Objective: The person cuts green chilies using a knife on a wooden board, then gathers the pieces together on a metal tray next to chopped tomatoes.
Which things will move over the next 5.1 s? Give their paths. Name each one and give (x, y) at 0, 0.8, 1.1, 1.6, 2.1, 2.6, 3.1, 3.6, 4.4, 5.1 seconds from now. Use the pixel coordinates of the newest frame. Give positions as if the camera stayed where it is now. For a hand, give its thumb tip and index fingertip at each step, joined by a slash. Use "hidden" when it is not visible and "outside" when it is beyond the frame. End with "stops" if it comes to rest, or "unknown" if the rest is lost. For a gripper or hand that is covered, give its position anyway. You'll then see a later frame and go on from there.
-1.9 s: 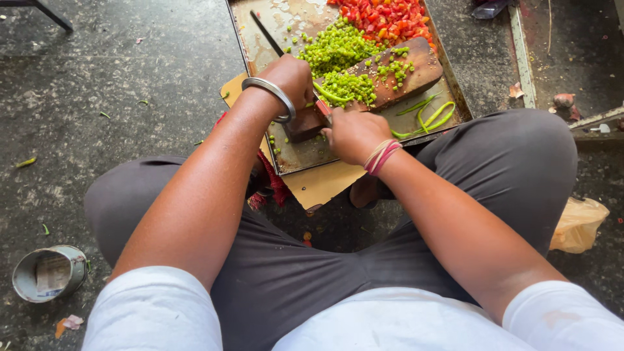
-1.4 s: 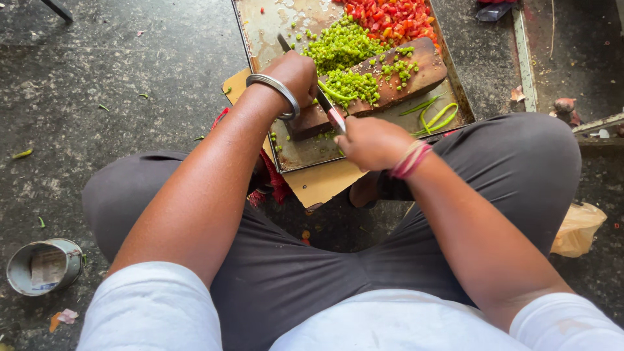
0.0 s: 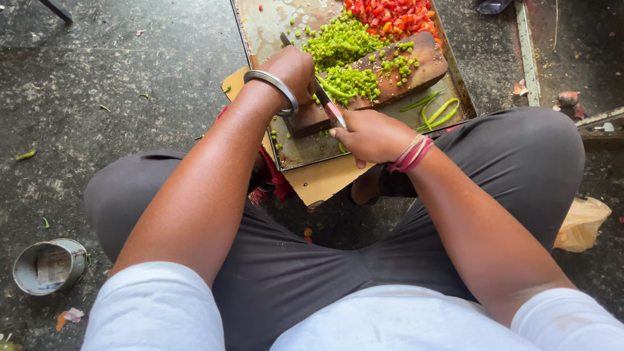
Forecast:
kitchen knife with a red handle: (323, 97) (318, 93) (313, 79) (314, 87) (320, 94) (316, 86) (309, 78) (306, 73) (327, 68) (378, 5)
left hand: (307, 91)/(300, 86) (305, 94)/(306, 91) (305, 99)/(309, 94) (307, 99)/(307, 93) (306, 100)/(309, 97) (306, 104)/(310, 99) (306, 103)/(310, 98) (306, 103)/(310, 98) (251, 98)/(249, 85) (344, 133)/(337, 136)
right hand: (334, 133)/(344, 133) (336, 137)/(353, 134) (332, 122)/(349, 115) (333, 139)/(350, 131) (336, 131)/(352, 122) (333, 127)/(331, 86) (329, 130)/(322, 84) (319, 129)/(318, 76) (350, 102)/(354, 64) (380, 57)/(380, 34)

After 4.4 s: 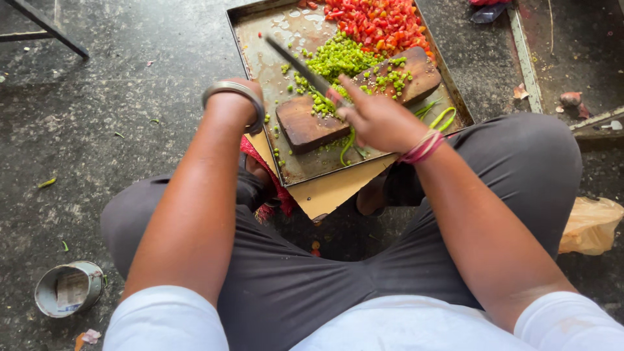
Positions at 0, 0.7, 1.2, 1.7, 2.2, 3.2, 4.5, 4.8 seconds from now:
kitchen knife with a red handle: (319, 85) (360, 25) (303, 111) (325, 103) (321, 106) (319, 107) (304, 94) (320, 106)
curved green chili: (347, 147) (341, 161) (292, 138) (304, 114) (310, 116) stops
left hand: (249, 116)/(248, 104) (340, 144)/(333, 147) (272, 140)/(274, 133) (306, 120)/(293, 115) (295, 133)/(311, 113) (297, 123)/(309, 114) stops
right hand: (343, 115)/(344, 79) (366, 72)/(365, 51) (336, 136)/(346, 136) (352, 134)/(356, 130) (342, 140)/(336, 101) (345, 153)/(341, 113) (334, 146)/(324, 98) (340, 158)/(343, 114)

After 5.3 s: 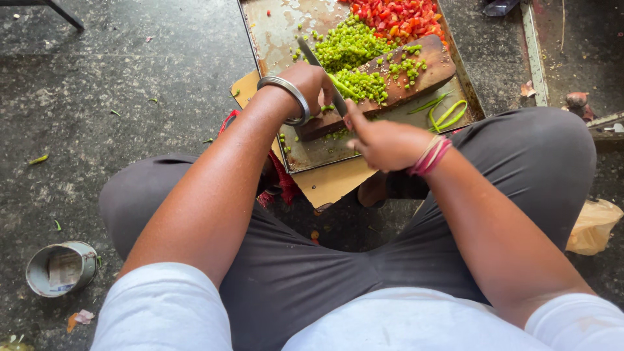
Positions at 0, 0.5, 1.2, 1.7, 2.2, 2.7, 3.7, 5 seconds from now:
kitchen knife with a red handle: (335, 97) (334, 97) (334, 95) (325, 77) (318, 68) (326, 92) (322, 81) (307, 75)
left hand: (315, 113)/(327, 104) (314, 109)/(326, 105) (311, 111)/(323, 103) (313, 111)/(323, 104) (314, 102)/(322, 101) (315, 101)/(318, 101) (312, 98)/(318, 96) (308, 99)/(315, 93)
right hand: (354, 146)/(356, 101) (346, 148)/(350, 99) (340, 134)/(339, 87) (341, 128)/(342, 80) (347, 149)/(345, 92) (339, 147)/(344, 96) (345, 123)/(337, 80) (341, 132)/(325, 81)

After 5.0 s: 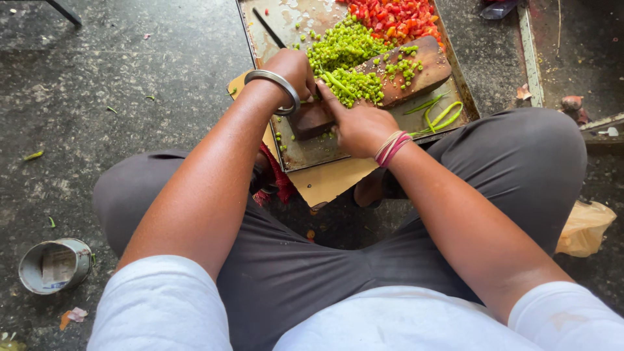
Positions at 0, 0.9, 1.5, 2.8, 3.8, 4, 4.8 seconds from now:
kitchen knife with a red handle: (303, 70) (301, 72) (309, 77) (303, 75) (308, 80) (321, 87) (318, 86)
right hand: (337, 128)/(321, 76) (342, 135)/(326, 84) (327, 128)/(319, 75) (328, 131)/(317, 75) (350, 129)/(326, 86) (334, 122)/(328, 84) (330, 119)/(326, 84)

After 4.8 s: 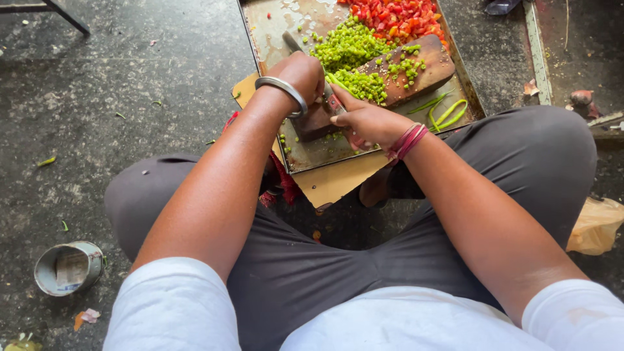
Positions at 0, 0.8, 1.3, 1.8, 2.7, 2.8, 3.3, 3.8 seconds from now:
kitchen knife with a red handle: (325, 90) (325, 91) (308, 78) (324, 84) stops
right hand: (337, 122)/(332, 87) (334, 125)/(327, 87) (354, 137)/(331, 88) (336, 132)/(337, 88) (340, 126)/(332, 82) (348, 129)/(342, 88) (342, 129)/(340, 87) (339, 130)/(337, 88)

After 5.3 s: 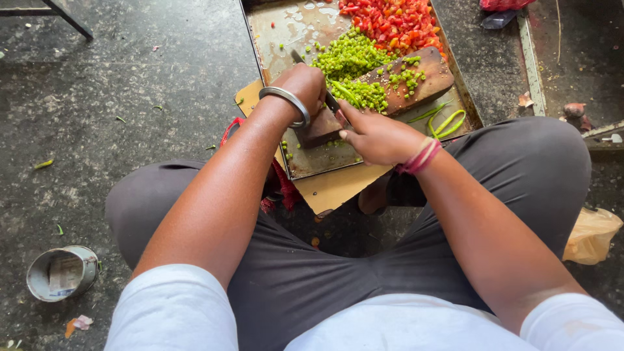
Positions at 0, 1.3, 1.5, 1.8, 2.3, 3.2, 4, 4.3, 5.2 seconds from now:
kitchen knife with a red handle: (330, 100) (333, 103) (333, 102) (319, 78) (321, 88) (367, 43) (332, 90) (337, 100) (335, 101)
light green chili piece: (344, 92) (344, 92) (344, 92) (344, 92) (344, 92) hidden (330, 107) stops
left hand: (315, 102)/(318, 103) (319, 107)/(320, 105) (320, 109)/(320, 105) (319, 109)/(320, 103) (318, 106)/(318, 103) (338, 96)/(345, 93) (314, 108)/(319, 109) (313, 114)/(321, 112) (314, 113)/(328, 108)
right hand: (350, 137)/(350, 107) (350, 143)/(350, 104) (348, 140)/(350, 101) (336, 139)/(343, 95) (343, 143)/(344, 100) (375, 85)/(381, 43) (347, 132)/(345, 88) (357, 132)/(354, 101) (352, 146)/(353, 104)

